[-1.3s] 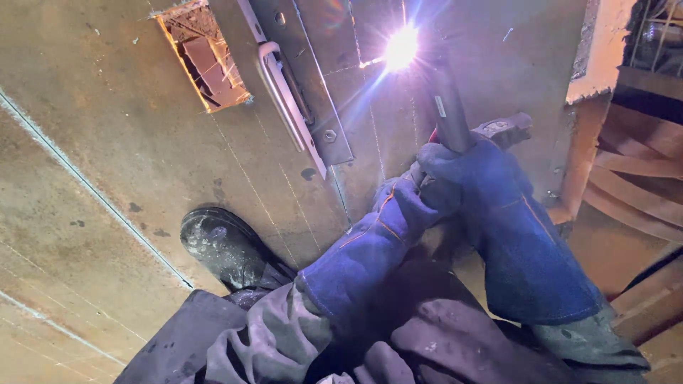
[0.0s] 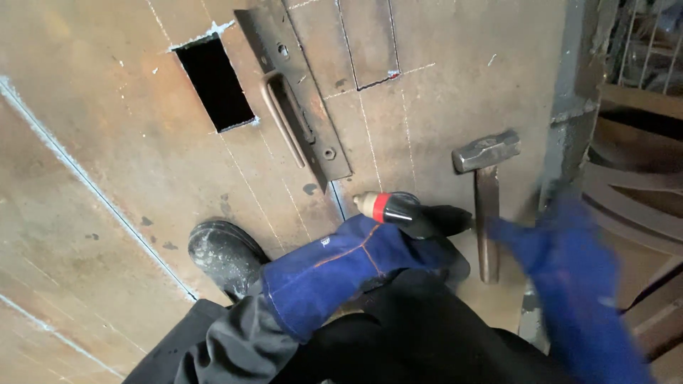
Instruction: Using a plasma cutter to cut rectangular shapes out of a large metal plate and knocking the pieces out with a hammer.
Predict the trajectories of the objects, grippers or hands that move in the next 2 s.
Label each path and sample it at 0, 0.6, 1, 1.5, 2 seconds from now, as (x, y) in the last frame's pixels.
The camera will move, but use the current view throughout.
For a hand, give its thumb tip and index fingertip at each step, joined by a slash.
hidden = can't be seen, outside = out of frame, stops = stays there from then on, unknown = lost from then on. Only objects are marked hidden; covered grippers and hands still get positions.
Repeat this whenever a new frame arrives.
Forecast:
black plasma cutter torch with red band: (403, 212) (403, 211) (420, 220) (441, 199) (440, 217)
hammer with wooden handle: (487, 187) (531, 193) (577, 205) (636, 331) (460, 163)
left hand: (455, 227)/(491, 212) (448, 247)/(460, 240) (457, 272)/(476, 248) (465, 247)/(484, 249) (470, 257)/(491, 252)
right hand: (481, 216)/(529, 196) (502, 223)/(519, 212) (459, 189)/(468, 191) (474, 215)/(479, 207) (468, 208)/(467, 196)

